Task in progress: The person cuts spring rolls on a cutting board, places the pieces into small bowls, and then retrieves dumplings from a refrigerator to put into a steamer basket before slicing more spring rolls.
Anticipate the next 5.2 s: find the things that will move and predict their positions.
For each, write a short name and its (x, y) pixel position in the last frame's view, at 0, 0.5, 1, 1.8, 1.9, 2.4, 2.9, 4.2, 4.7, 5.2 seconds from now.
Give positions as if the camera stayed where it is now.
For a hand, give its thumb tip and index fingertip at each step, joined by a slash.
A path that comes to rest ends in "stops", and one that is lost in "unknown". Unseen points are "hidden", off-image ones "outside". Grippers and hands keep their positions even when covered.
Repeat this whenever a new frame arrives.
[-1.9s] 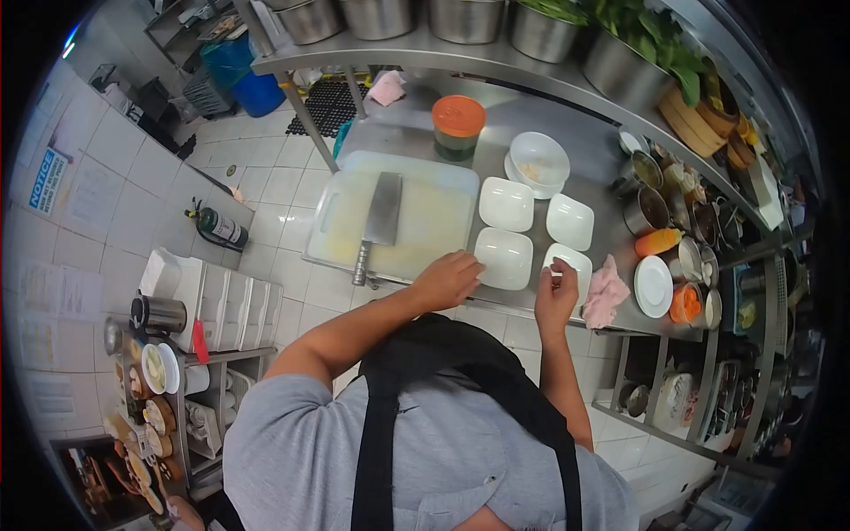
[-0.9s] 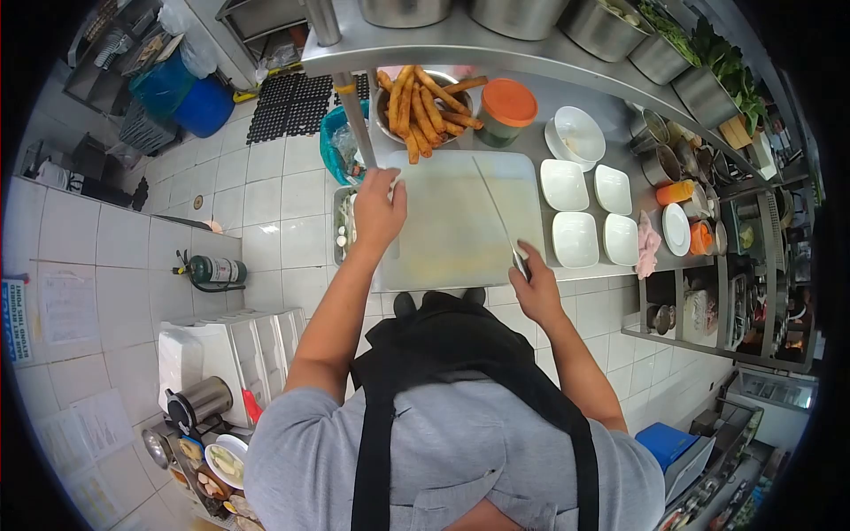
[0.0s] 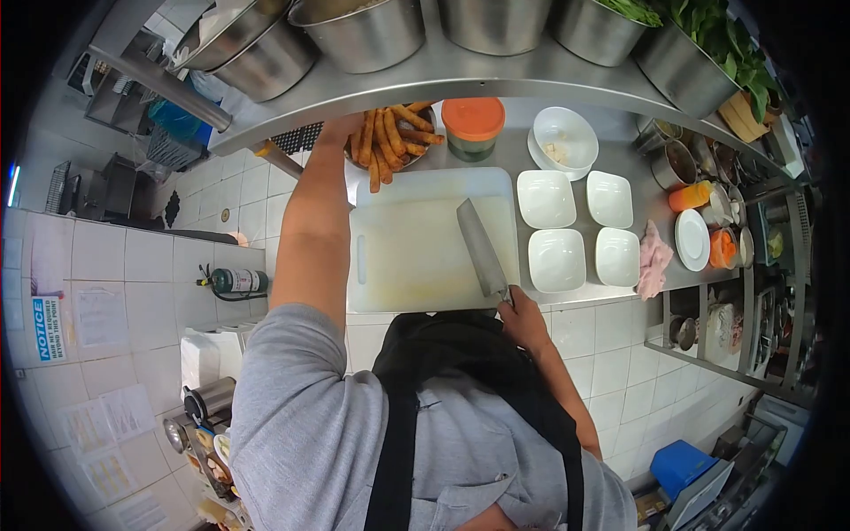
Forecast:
steel cleaver: (483, 255) (501, 256) (498, 252) (507, 253) (508, 254) (503, 256) (499, 256) (499, 258) (496, 256) (500, 245)
curved fried spring roll: hidden (438, 210) (438, 260) stops
fried spring roll: hidden hidden hidden hidden hidden (445, 240) (429, 251) stops
left hand: (361, 116)/(357, 99) (416, 227)/(414, 220) (380, 251)/(390, 238) (402, 105)/(401, 95) (401, 103)/(399, 92) (440, 247)/(441, 239) (373, 200)/(374, 200) (365, 260)/(366, 238) (375, 267)/(368, 235) (397, 257)/(391, 230)
right hand: (504, 303)/(507, 297) (516, 307)/(511, 304) (513, 305)/(517, 292) (516, 308)/(522, 297) (516, 308)/(523, 296) (515, 308)/(514, 302) (511, 309)/(517, 295) (511, 309)/(516, 295) (502, 295)/(517, 281) (512, 281)/(523, 279)

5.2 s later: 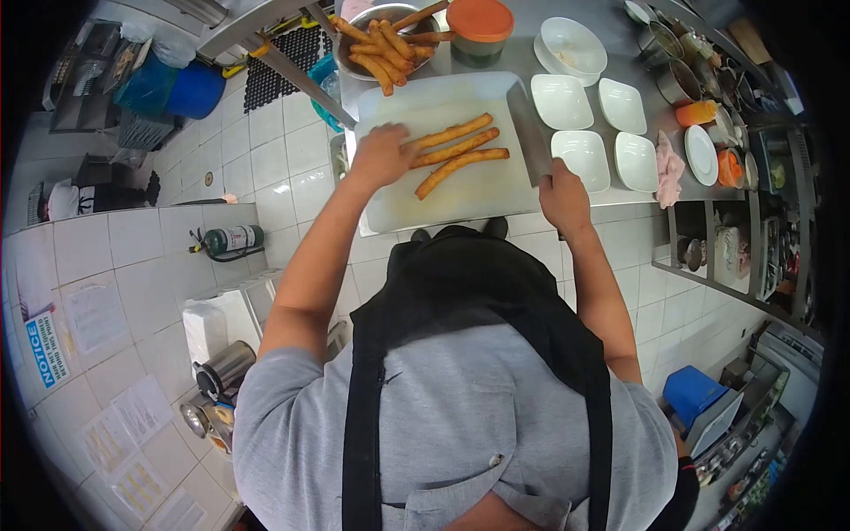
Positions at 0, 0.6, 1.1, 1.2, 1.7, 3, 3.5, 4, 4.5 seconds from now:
steel cleaver: (530, 139) (478, 158) (456, 141) (471, 160) (450, 138) (460, 171) (426, 140) (419, 140) (461, 141)
left hand: (415, 163)/(404, 137) (438, 176)/(428, 139) (446, 175)/(441, 146) (447, 172)/(440, 144) (447, 173)/(441, 145) (427, 188)/(417, 153) (425, 179)/(424, 150) (429, 175)/(419, 151) (384, 160)/(391, 143)
right hand: (546, 177)/(556, 175) (511, 189)/(518, 182) (483, 171)/(489, 164) (500, 187)/(505, 179) (478, 181)/(483, 174) (491, 203)/(500, 199) (456, 180)/(460, 169) (441, 175)/(445, 166) (487, 176)/(491, 167)

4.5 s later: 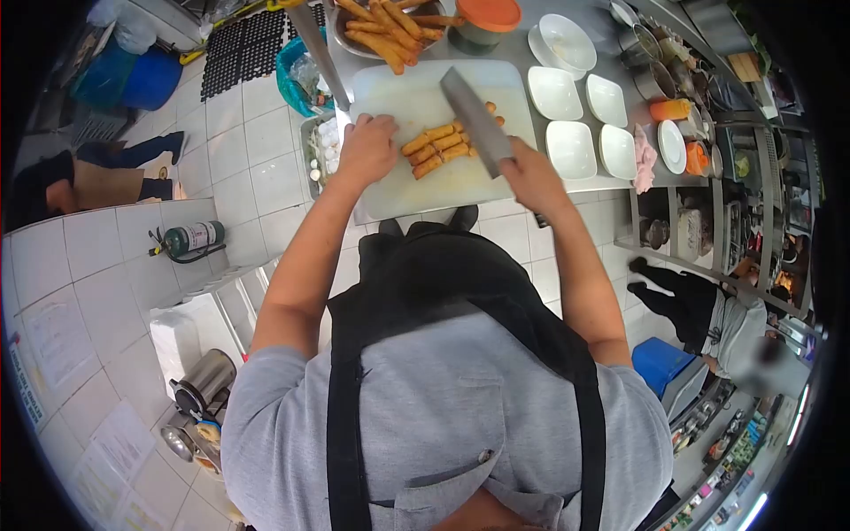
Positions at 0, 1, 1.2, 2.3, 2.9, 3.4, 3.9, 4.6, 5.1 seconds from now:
steel cleaver: (478, 126) (484, 111) (485, 108) (501, 147) (501, 141) (498, 140) (498, 142) (581, 171) (539, 162)
left hand: (389, 142)/(396, 124) (487, 155)/(483, 128) (484, 148)/(480, 122) (377, 148)/(383, 120) (386, 144)/(394, 115) (387, 143)/(394, 114) (387, 142)/(397, 116) (509, 143)/(494, 116) (513, 147)/(503, 126)
right hand: (505, 162)/(506, 153) (510, 154)/(514, 146) (508, 142)/(512, 135) (522, 182)/(534, 176) (522, 179)/(531, 175) (521, 179)/(532, 176) (522, 180)/(528, 173) (591, 201)/(583, 196) (553, 191)/(549, 190)

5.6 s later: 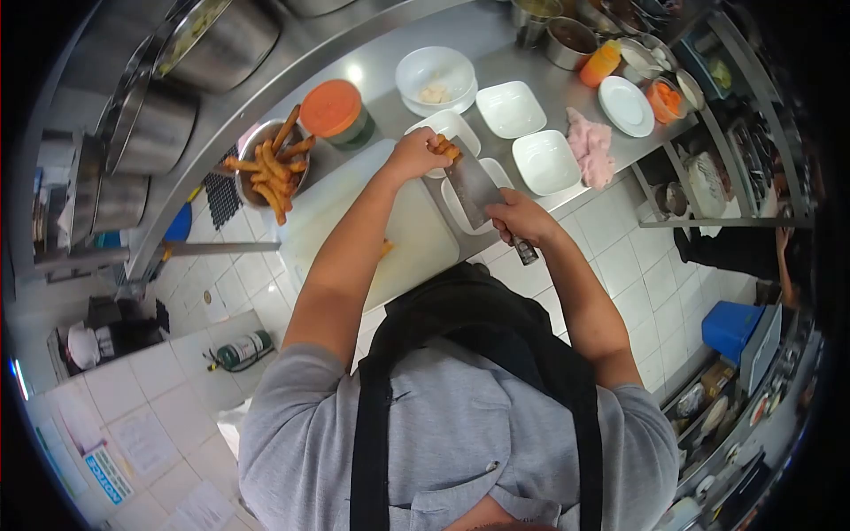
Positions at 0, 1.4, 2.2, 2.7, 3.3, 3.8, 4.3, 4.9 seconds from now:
steel cleaver: (475, 190) (394, 297) (358, 264) (355, 261) (408, 298) (434, 227) (500, 244) (450, 239)
bunch of cut spring roll pieces: hidden (327, 278) (338, 283) (338, 283) (335, 277) (397, 177) (435, 153) (435, 153)
left hand: (449, 163)/(434, 149) (338, 273)/(324, 270) (352, 293)/(322, 277) (352, 294)/(322, 280) (349, 273)/(322, 271) (419, 180)/(394, 178) (424, 165)/(398, 146) (345, 256)/(325, 246)
right hand: (487, 209)/(492, 212) (404, 312)/(402, 312) (393, 283)/(390, 277) (391, 282)/(391, 276) (428, 303)/(425, 303) (460, 246)/(466, 247) (542, 278)/(538, 280) (478, 273)/(480, 268)

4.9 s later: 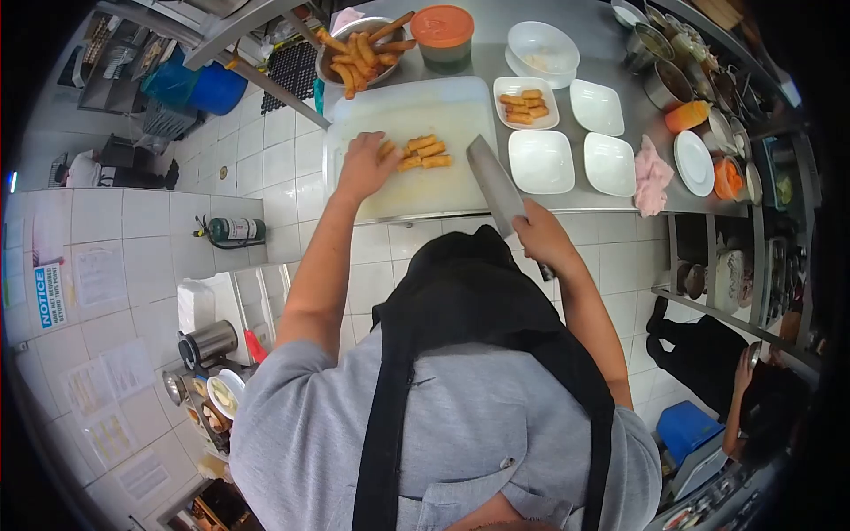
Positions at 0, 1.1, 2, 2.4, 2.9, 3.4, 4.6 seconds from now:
steel cleaver: (497, 187) (450, 225) (445, 182) (409, 157) (414, 158) (414, 158) hidden
bunch of cut spring roll pieces: (417, 153) (432, 157) (530, 104) (530, 104) (530, 104) (530, 104) hidden
left hand: (396, 148)/(380, 133) (442, 163)/(429, 130) (531, 83)/(518, 63) (570, 175)/(564, 164) (666, 238)/(661, 241) (640, 240)/(636, 246) (641, 374)/(637, 370)
right hand: (517, 218)/(519, 217) (460, 243)/(458, 244) (474, 222)/(478, 210) (524, 235)/(518, 221) (647, 269)/(644, 267) (680, 186)/(680, 186) (713, 478)/(712, 476)

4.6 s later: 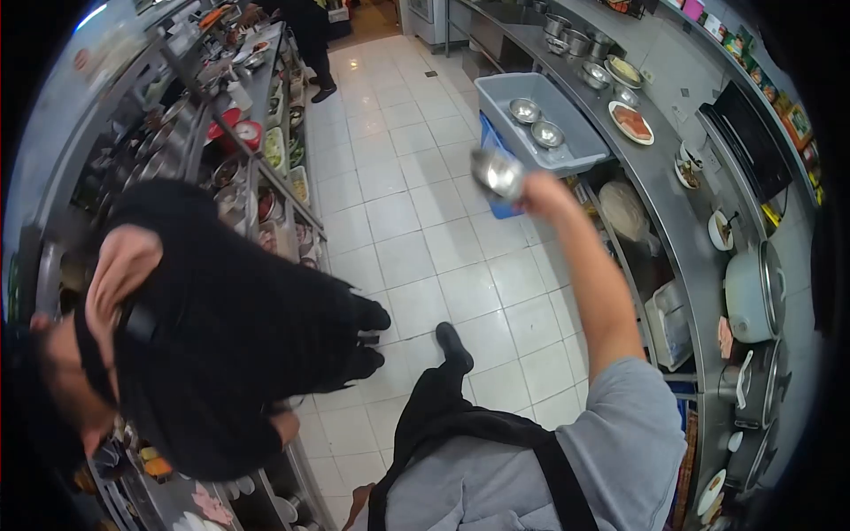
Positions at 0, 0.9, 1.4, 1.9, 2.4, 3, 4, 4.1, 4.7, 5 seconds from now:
small steel bowl: (498, 174) (475, 94) (389, 36) (356, 35) (363, 8) outside outside stops
glass refrigerator door: (424, 13) (424, 13) (424, 13) (424, 13) (424, 13) (424, 13) (450, 7) (448, 11) outside (404, 2)
left hand: (365, 455)/(364, 459) (436, 84)/(437, 92) (377, 41)/(374, 42) (350, 35)/(349, 38) (349, 41)/(346, 43) outside outside outside stops
right hand: (516, 184)/(513, 190) (493, 91)/(489, 95) (397, 27)/(393, 32) (425, 18)/(426, 21) outside (413, 7)/(415, 9) outside outside outside outside

